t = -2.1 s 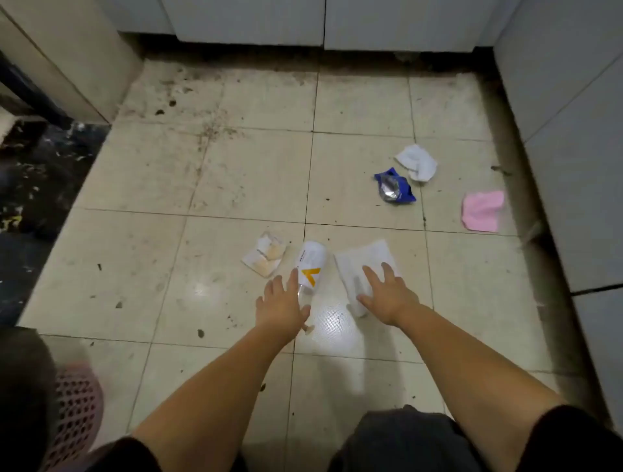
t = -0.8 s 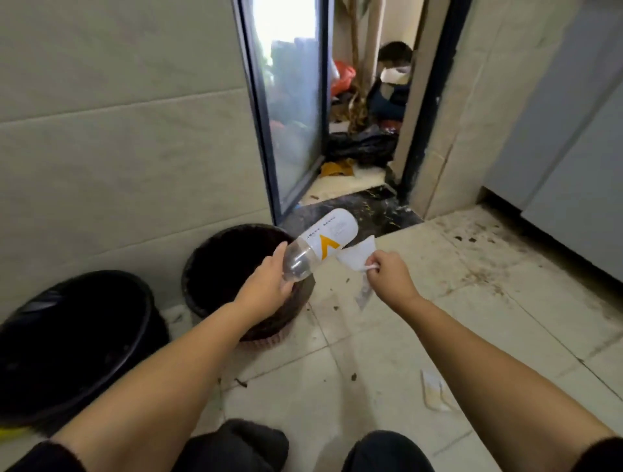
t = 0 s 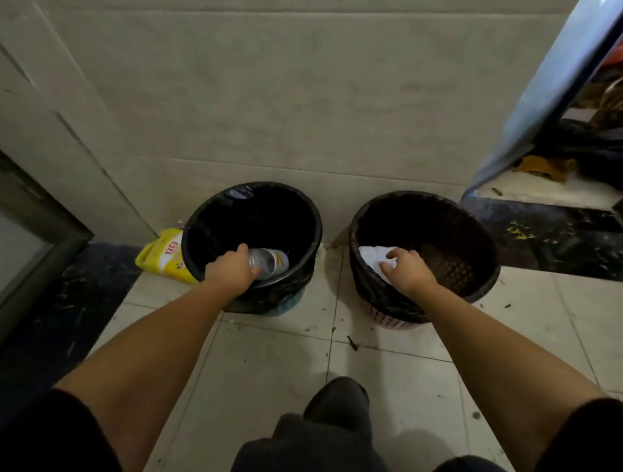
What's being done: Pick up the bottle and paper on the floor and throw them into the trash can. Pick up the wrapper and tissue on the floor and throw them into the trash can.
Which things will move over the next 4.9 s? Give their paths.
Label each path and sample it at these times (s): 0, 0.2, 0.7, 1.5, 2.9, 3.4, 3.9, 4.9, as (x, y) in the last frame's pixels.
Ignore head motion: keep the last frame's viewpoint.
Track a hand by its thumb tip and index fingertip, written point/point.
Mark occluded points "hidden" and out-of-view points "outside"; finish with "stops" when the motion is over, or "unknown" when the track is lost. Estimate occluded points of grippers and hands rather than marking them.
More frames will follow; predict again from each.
flat white paper towel: (376, 260) (404, 285) stops
crumpled white tissue: outside outside outside outside outside outside outside (386, 234)
blue snack wrapper: outside outside outside outside outside outside outside (418, 266)
pink tissue: outside outside outside outside outside outside outside (437, 251)
left hand: (258, 266)/(243, 251) (262, 263)/(243, 251) (470, 238)/(451, 212) outside outside outside outside (408, 255)/(400, 255)
right hand: (381, 261)/(388, 253) (397, 252)/(404, 247) outside outside outside outside outside (424, 278)/(427, 262)

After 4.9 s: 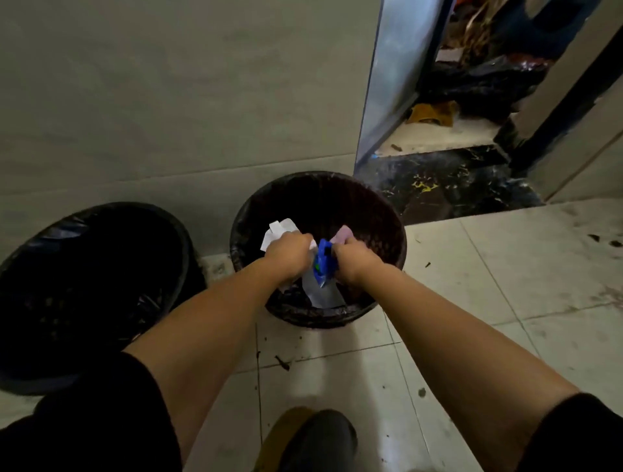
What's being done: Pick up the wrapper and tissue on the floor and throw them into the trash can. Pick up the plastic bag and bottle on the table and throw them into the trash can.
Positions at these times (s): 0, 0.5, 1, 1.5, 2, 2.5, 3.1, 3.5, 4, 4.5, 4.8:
crumpled white tissue: (279, 233) (292, 274) stops
blue snack wrapper: (323, 262) (332, 289) stops
pink tissue: (342, 236) (334, 263) stops
left hand: (311, 250)/(305, 251) (318, 235)/(315, 205) unknown
right hand: (335, 271)/(335, 250) (357, 230)/(362, 208) unknown

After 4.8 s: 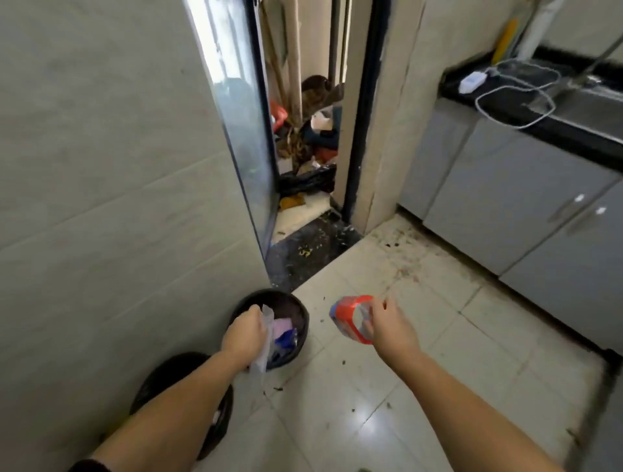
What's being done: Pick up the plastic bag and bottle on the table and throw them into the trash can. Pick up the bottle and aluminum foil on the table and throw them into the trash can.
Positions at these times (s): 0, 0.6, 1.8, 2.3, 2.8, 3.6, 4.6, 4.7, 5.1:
clear plastic zip bag: (262, 346) (281, 339) (271, 339) stops
bottle with red and blue label: (353, 318) (306, 323) (186, 418) stops
left hand: (259, 317)/(258, 322) (274, 330)/(271, 329) (213, 455)/(203, 435) (154, 448)/(143, 424) (179, 342)/(179, 302) outside outside outside outside
right hand: (366, 321)/(373, 304) (318, 334)/(325, 331) (190, 436)/(184, 424) (184, 373)/(183, 358) (229, 302)/(232, 280) outside outside outside outside

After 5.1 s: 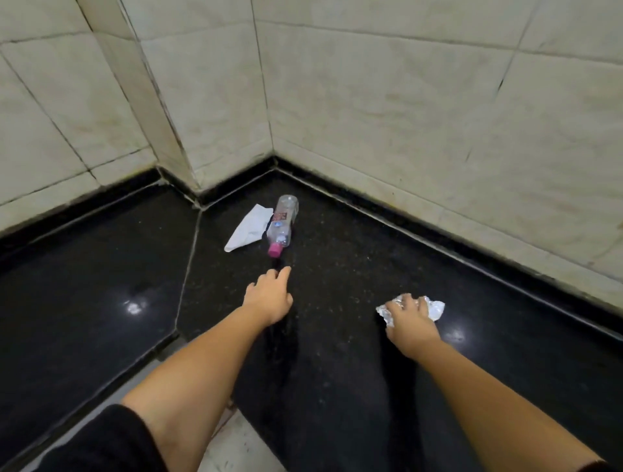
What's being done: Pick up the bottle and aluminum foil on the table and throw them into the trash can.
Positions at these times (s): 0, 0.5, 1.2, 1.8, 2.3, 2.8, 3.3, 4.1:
crumpled aluminum foil: (411, 309) (401, 298) (216, 208) (212, 227) (114, 314) outside hidden hidden
clear bottle with pink cap: (282, 224) (282, 218) (151, 196) (154, 207) (8, 357) hidden hidden hidden
folded white tissue: (249, 228) (249, 228) (249, 236) (246, 244) (170, 301) outside hidden hidden
left hand: (289, 293)/(286, 266) (284, 248)/(272, 222) (140, 231)/(126, 202) (143, 242)/(130, 213) (6, 414)/outside unknown
right hand: (391, 327)/(389, 306) (392, 311)/(385, 296) (217, 203)/(220, 212) (216, 224)/(223, 230) (127, 308)/(145, 309) outside unknown

